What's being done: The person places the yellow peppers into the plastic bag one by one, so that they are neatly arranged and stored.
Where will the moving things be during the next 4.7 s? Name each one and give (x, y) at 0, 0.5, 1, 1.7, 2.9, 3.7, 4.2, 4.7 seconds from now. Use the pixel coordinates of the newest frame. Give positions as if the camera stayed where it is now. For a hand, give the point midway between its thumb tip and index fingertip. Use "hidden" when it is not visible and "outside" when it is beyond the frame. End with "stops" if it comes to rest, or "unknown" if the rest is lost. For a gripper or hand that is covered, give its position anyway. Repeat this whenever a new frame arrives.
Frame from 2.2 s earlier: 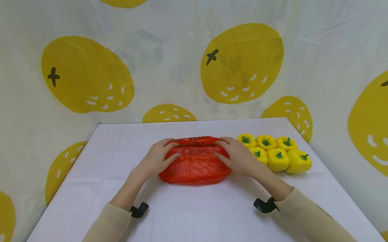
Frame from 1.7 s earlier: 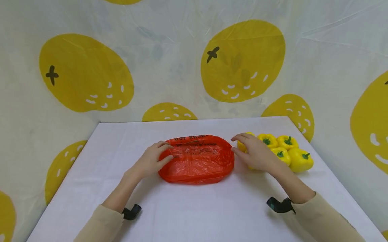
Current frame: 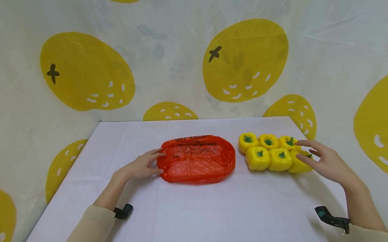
yellow bell pepper: (301, 161) (305, 162) (305, 163) (304, 163) (310, 154) (289, 141) (260, 133) (232, 137)
right hand: (301, 151) (307, 156) (310, 161) (310, 162) (316, 151) (294, 138) (265, 130) (236, 134)

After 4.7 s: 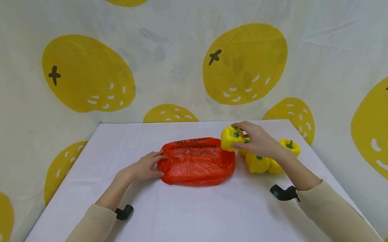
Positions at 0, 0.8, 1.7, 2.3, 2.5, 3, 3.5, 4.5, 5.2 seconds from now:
yellow bell pepper: (232, 138) (206, 143) (187, 147) (181, 148) stops
right hand: (235, 136) (210, 142) (189, 145) (184, 146) (185, 145) (185, 145) (193, 144) (227, 142) (261, 133)

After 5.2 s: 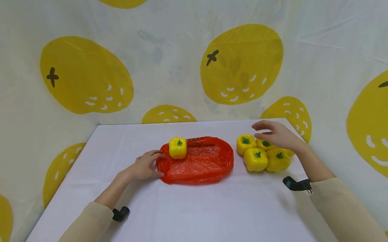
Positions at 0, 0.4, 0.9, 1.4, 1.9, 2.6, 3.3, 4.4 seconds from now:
yellow bell pepper: (289, 151) (289, 151) (289, 151) (289, 151) (287, 145) (287, 145) (289, 145) (292, 133)
right hand: (258, 132) (275, 130) (289, 133) (290, 141) (290, 144) (290, 145) (294, 144) (300, 129)

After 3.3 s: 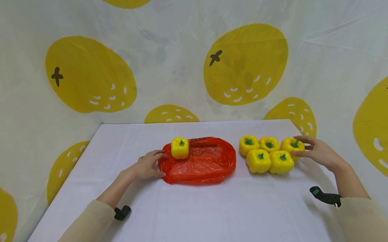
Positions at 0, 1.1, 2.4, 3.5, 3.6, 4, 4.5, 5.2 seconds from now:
yellow bell pepper: (293, 147) (297, 135) (260, 135) (227, 143) (225, 144) (213, 149) (204, 156) (192, 162)
right hand: (298, 145) (304, 131) (264, 132) (231, 142) (228, 143) (216, 148) (206, 155) (196, 162)

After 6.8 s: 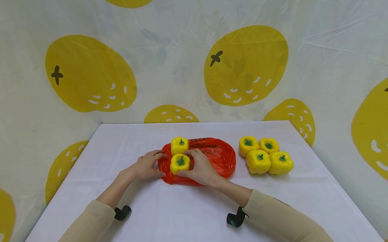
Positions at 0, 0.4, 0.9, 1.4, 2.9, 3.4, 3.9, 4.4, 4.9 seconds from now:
right hand: (184, 164) (187, 162) (197, 161) (212, 156) (272, 147) (281, 154) (283, 158) (284, 160) (286, 161)

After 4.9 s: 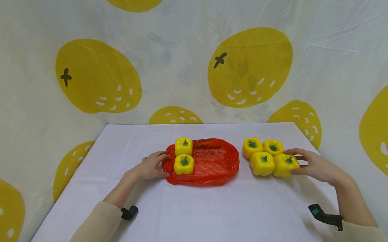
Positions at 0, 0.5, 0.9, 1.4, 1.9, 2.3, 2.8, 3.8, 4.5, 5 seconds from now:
yellow bell pepper: (286, 165) (290, 161) (291, 153) (283, 144) (268, 136) (255, 134) (241, 134) (211, 145) (203, 149) (202, 149)
right hand: (291, 163) (295, 157) (297, 149) (289, 139) (273, 132) (260, 130) (245, 131) (215, 142) (206, 147) (204, 146)

